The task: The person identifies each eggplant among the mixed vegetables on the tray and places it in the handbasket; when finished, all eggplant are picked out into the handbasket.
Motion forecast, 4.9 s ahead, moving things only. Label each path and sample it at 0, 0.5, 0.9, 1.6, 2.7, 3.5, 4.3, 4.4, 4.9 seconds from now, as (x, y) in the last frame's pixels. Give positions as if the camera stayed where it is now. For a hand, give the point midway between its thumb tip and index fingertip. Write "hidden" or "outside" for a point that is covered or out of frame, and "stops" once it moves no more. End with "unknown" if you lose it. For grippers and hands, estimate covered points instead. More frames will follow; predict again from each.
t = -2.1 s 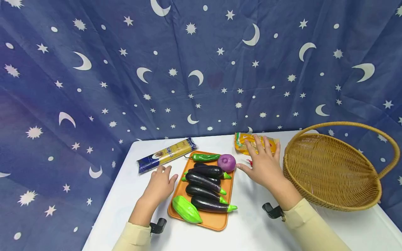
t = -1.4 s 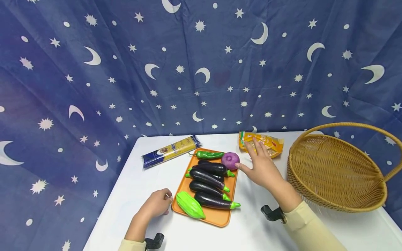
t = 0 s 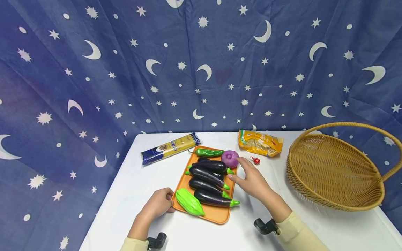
dark purple eggplant with green stem: (208, 176) (208, 176) (208, 176) (208, 176) (208, 176) (208, 176) (212, 170) (213, 169) (222, 160)
right hand: (231, 167) (227, 172) (226, 175) (220, 182) (217, 184) (219, 181) (224, 174) (225, 174) (236, 166)

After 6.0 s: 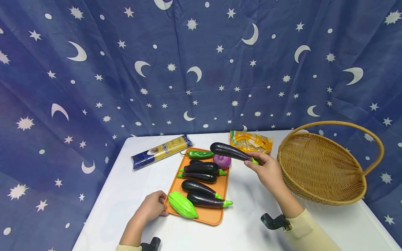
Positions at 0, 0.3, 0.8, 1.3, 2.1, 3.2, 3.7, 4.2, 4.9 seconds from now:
dark purple eggplant with green stem: (232, 152) (236, 150) (242, 148) (253, 147) (272, 149) (304, 158) (312, 162) (313, 167) (308, 174)
right hand: (245, 158) (249, 157) (256, 154) (267, 155) (286, 158) (320, 169) (328, 172) (329, 174) (323, 179)

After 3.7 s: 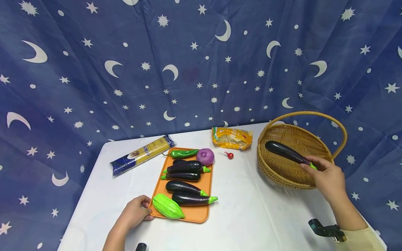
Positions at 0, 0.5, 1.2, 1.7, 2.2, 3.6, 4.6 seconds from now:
dark purple eggplant with green stem: (288, 152) (289, 157) (285, 163) (286, 167) (289, 165) (287, 169) (287, 169)
right hand: (302, 160) (303, 162) (299, 167) (300, 170) (299, 167) (274, 145) (249, 148)

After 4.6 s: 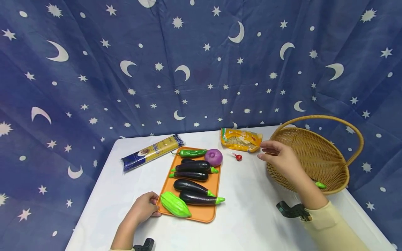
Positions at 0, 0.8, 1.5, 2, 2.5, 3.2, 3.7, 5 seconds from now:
dark purple eggplant with green stem: (200, 199) (200, 199) (200, 199) (200, 199) (200, 199) (200, 199) (199, 198) (202, 181)
right hand: (258, 150) (238, 160) (228, 171) (221, 178) (214, 191) (211, 200) (211, 201) (216, 186)

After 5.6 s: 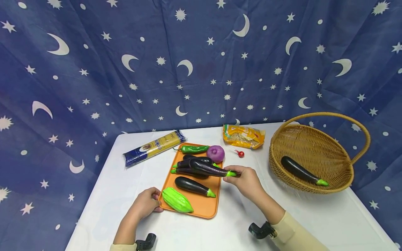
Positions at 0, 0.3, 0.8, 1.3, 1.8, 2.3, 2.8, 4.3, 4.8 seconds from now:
dark purple eggplant with green stem: (210, 168) (214, 165) (222, 160) (230, 155) (238, 151) (247, 145) (257, 144) (295, 144) (306, 148)
right hand: (223, 175) (226, 172) (234, 167) (243, 162) (251, 158) (260, 154) (270, 153) (310, 154) (319, 159)

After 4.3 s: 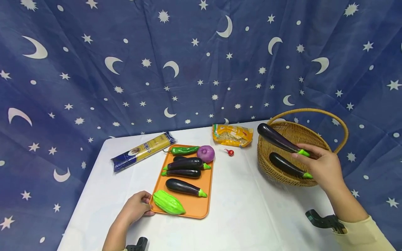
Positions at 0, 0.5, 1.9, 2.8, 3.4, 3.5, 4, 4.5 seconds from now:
dark purple eggplant with green stem: (280, 140) (290, 144) (288, 155) (285, 161) (285, 165) stops
right hand: (294, 149) (303, 153) (300, 162) (296, 169) (298, 160) (298, 157) (296, 146) (289, 140)

